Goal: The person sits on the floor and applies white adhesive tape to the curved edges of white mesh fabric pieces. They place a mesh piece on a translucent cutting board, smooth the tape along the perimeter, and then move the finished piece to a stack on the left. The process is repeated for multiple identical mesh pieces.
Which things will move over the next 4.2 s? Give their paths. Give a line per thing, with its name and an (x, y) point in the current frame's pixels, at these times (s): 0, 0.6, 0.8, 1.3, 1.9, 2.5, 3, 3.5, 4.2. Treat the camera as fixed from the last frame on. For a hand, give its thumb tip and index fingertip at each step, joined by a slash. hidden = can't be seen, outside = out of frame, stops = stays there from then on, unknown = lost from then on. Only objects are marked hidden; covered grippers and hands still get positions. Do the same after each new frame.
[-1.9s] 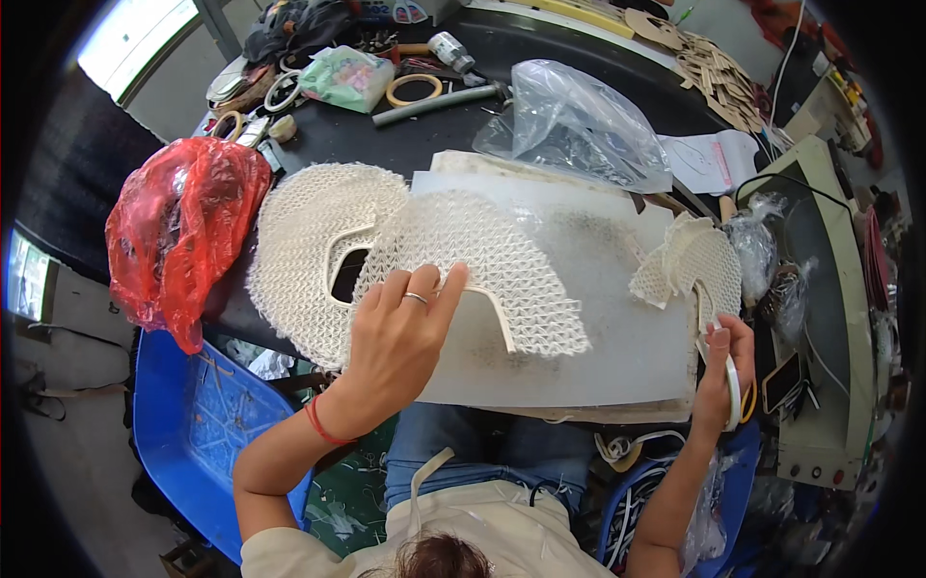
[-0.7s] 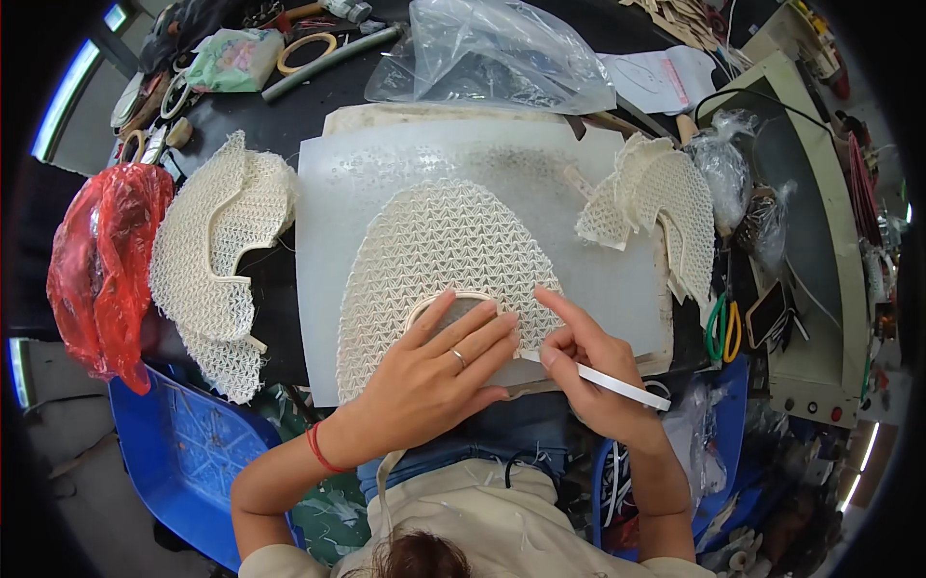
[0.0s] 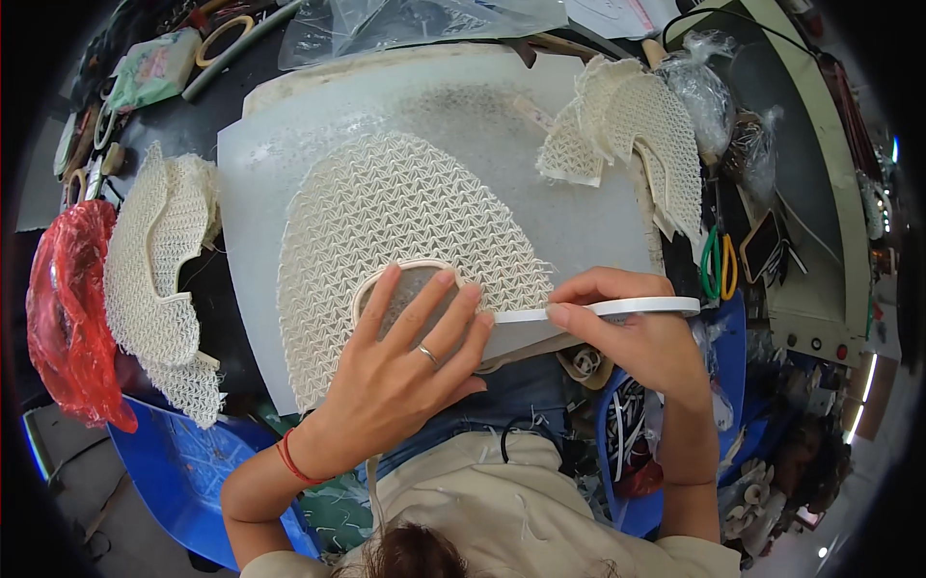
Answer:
white tape roll: (644, 306) (617, 368) (712, 350) (521, 403) (456, 391) (511, 345) (526, 237) (751, 210) (656, 325)
white mesh fabric piece: (401, 231) (402, 233) (397, 234) (357, 242) (381, 238) (389, 228) (381, 219) (644, 125) (643, 128)
white mesh fabric piece: (133, 260) (133, 260) (133, 260) (133, 260) (133, 260) (133, 260) (133, 260) (157, 240) (327, 250)
left hand: (466, 389)/(488, 320) (474, 381)/(510, 314) (481, 380)/(515, 311) (368, 424)/(338, 393) (388, 424)/(364, 402) (353, 399)/(376, 352) (368, 400)/(371, 347) (139, 260)/(120, 234) (415, 358)/(429, 290)
right hand: (559, 312)/(569, 301) (573, 308)/(580, 309) (667, 282)/(671, 292) (413, 351)/(375, 302) (365, 362)/(357, 327) (416, 338)/(413, 333) (449, 201)/(458, 161) (716, 155)/(731, 151) (550, 270)/(528, 226)

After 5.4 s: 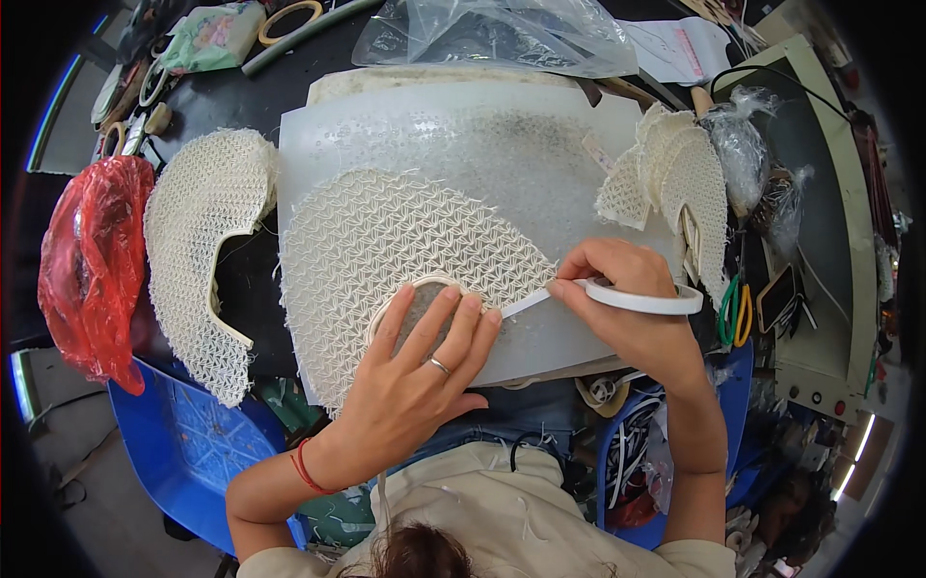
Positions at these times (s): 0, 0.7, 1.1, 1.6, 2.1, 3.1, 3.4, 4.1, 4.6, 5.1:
white tape roll: (644, 298) (760, 351) (585, 398) (501, 357) (510, 340) (580, 262) (812, 331) (712, 366) (609, 320) (642, 271)
white mesh fabric piece: (398, 249) (403, 238) (349, 259) (349, 259) (380, 240) (430, 202) (701, 125) (693, 178) stops
white mesh fabric piece: (191, 231) (191, 231) (191, 231) (191, 231) (191, 231) (191, 231) (191, 231) (385, 250) (379, 257) (391, 258)
left hand: (468, 408)/(493, 319) (489, 395)/(513, 306) (369, 435)/(347, 397) (406, 424)/(376, 384) (394, 427)/(382, 375) (370, 414)/(335, 338) (198, 266)/(179, 221) (418, 351)/(441, 290) (475, 407)/(480, 327) (469, 406)/(481, 325)
right hand: (564, 284)/(575, 280) (730, 272)/(730, 274) (505, 331)/(479, 283) (404, 362)/(378, 327) (410, 360)/(424, 344) (505, 208)/(530, 185) (773, 224)/(784, 222) (654, 287)/(641, 257) (511, 313)/(496, 286) (555, 294)/(564, 285)

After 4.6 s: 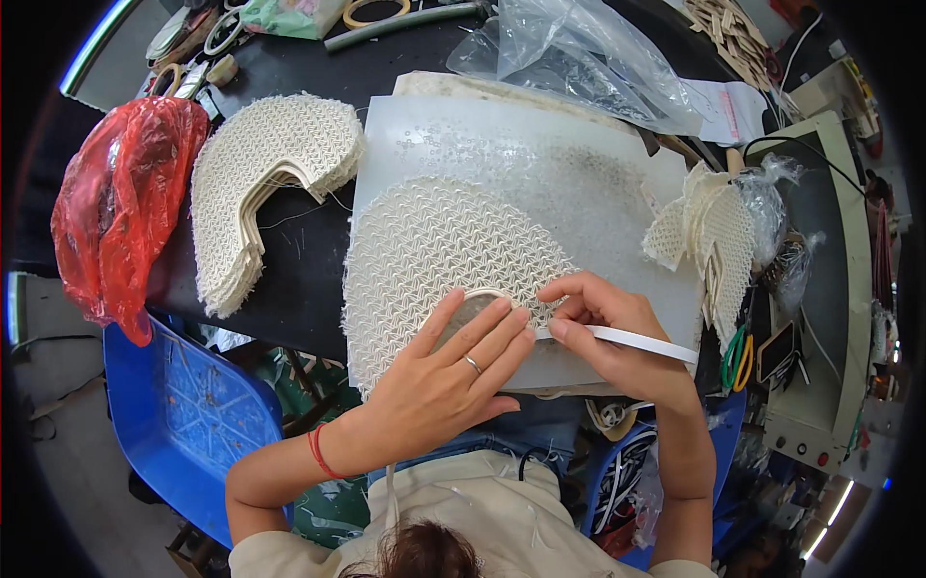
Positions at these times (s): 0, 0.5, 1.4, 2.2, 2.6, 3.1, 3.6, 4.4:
white tape roll: (644, 342) (674, 304) (692, 406) (510, 384) (562, 327) (580, 378) (620, 309) (768, 331)
white mesh fabric piece: (441, 253) (455, 256) (479, 231) (479, 231) (472, 235) (481, 223) (469, 218) (736, 232)
white mesh fabric piece: (249, 159) (249, 159) (249, 159) (249, 159) (249, 159) (249, 159) (249, 159) (447, 199)
left hand: (506, 410)/(528, 334) (499, 409)/(529, 332) (469, 395)/(469, 303) (416, 428)/(405, 390) (421, 428)/(412, 390) (436, 411)/(433, 366) (327, 274)/(312, 213) (352, 286)/(369, 223)
right hand: (559, 325)/(548, 299) (598, 314)/(604, 308) (652, 323)/(648, 300) (418, 365)/(407, 346) (463, 344)/(477, 331) (521, 322)/(529, 327) (576, 250)/(596, 237) (753, 269)/(754, 266)

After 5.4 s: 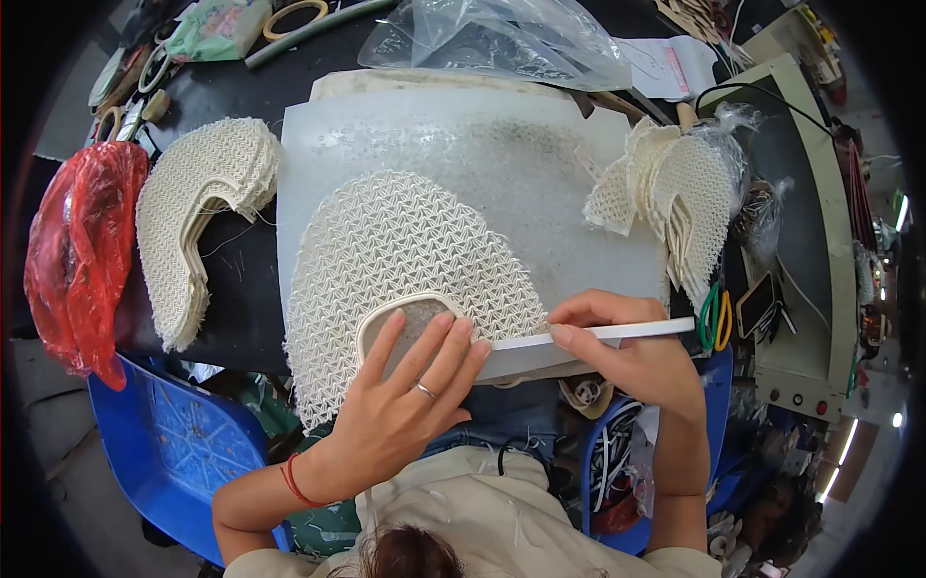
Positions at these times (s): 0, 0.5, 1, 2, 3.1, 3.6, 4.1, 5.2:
white tape roll: (641, 329) (617, 373) (674, 403) (468, 398) (595, 307) (750, 288) (572, 324) (778, 534)
white mesh fabric piece: (398, 260) (401, 262) (401, 243) (431, 229) (424, 225) (703, 191) stops
white mesh fabric piece: (185, 185) (185, 185) (185, 185) (185, 185) (195, 173) (161, 139) hidden (413, 213)
left hand: (451, 419)/(480, 346) (452, 411)/(480, 349) (433, 412)/(431, 355) (392, 429)/(375, 402) (203, 231)/(178, 197) (138, 211)/(130, 195) (68, 255)/(50, 211) (350, 306)/(396, 242)
right hand: (551, 334)/(554, 321) (558, 331)/(573, 334) (628, 315)/(624, 298) (382, 361)/(386, 333) (558, 243)/(579, 224) (737, 233)/(745, 229) (459, 274)/(504, 208) (808, 478)/(817, 480)

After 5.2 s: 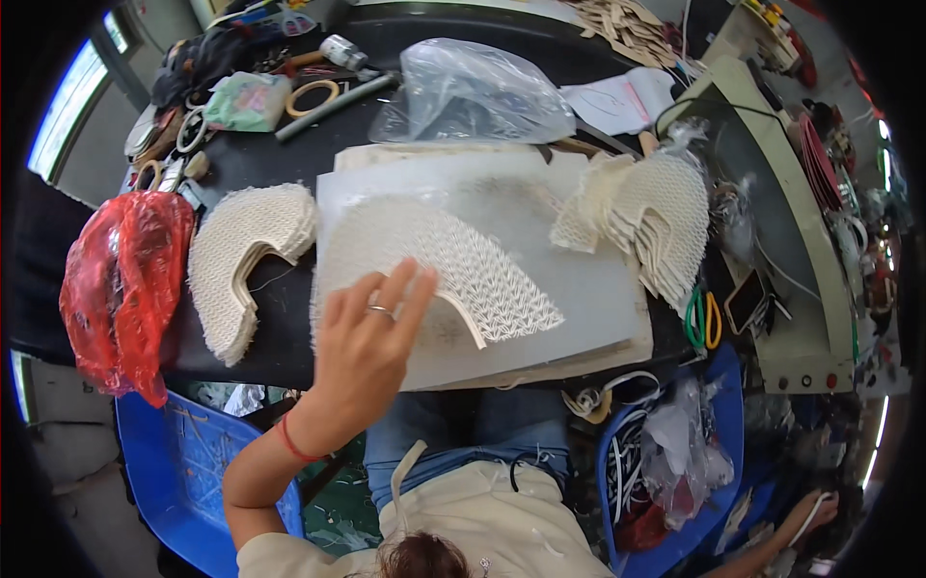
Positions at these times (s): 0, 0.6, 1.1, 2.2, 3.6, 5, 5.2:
white tape roll: (810, 517) (613, 364) (585, 355) (649, 353) (510, 360) (696, 318) (610, 360)
white mesh fabric piece: (420, 253) (416, 288) (417, 289) (426, 256) (450, 262) (658, 204) (658, 204)
white mesh fabric piece: (236, 238) (236, 238) (236, 238) (236, 238) (236, 238) (373, 290) (376, 292)
left hand: (375, 321)/(407, 269) (478, 406)/(484, 341) (472, 405)/(490, 354) (470, 379)/(454, 314) (407, 415)/(409, 385) (389, 346)/(388, 296) (449, 397)/(443, 339)
right hand: (832, 454)/(842, 455) (538, 335)/(515, 294) (514, 338)/(508, 307) (611, 310)/(608, 298) (451, 355)/(453, 350) (653, 262)/(648, 250) (540, 313)/(522, 287)

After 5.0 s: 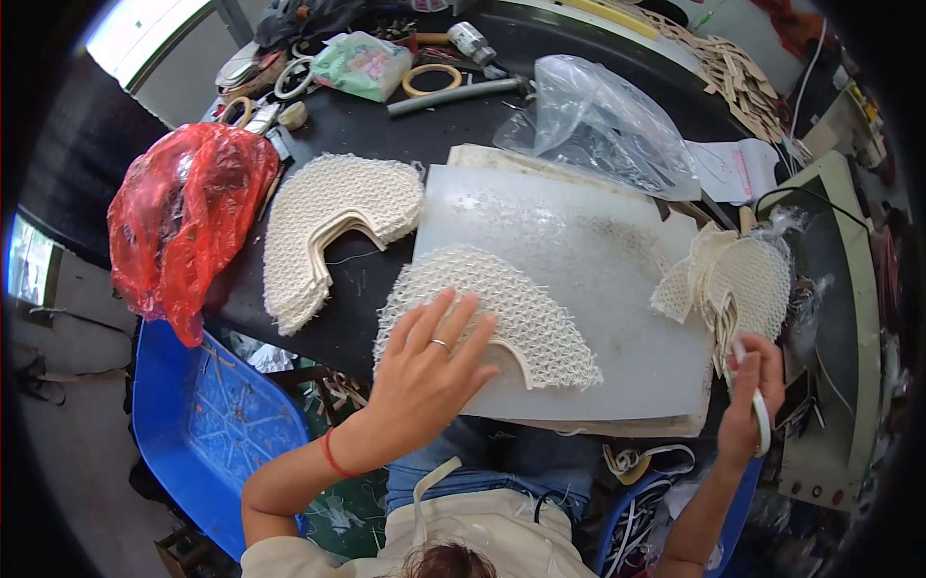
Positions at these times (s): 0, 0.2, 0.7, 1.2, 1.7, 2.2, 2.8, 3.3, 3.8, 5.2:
white tape roll: (760, 416) (684, 440) (618, 416) (665, 378) (698, 410) (699, 439) (557, 389) (581, 352) (578, 406) (793, 381)
white mesh fabric piece: (475, 303) (478, 308) (471, 310) (477, 312) (485, 315) (489, 289) (489, 289) (499, 279) (520, 267) (747, 291)
left hand: (470, 363)/(488, 315) (515, 430)/(532, 374) (507, 452)/(536, 385) (503, 460)/(534, 388) (500, 458)/(535, 392) (453, 455)/(436, 390) (444, 433)/(447, 405) (445, 441)/(460, 410) (463, 425)/(473, 387) (300, 212)/(280, 191)
right hand: (740, 352)/(738, 338) (635, 376)/(627, 347) (555, 378)/(553, 342) (597, 369)/(606, 362) (673, 363)/(676, 365) (679, 362)/(674, 345) (477, 381)/(462, 352) (509, 368)/(519, 360) (522, 366)/(527, 366) (790, 335)/(800, 331)

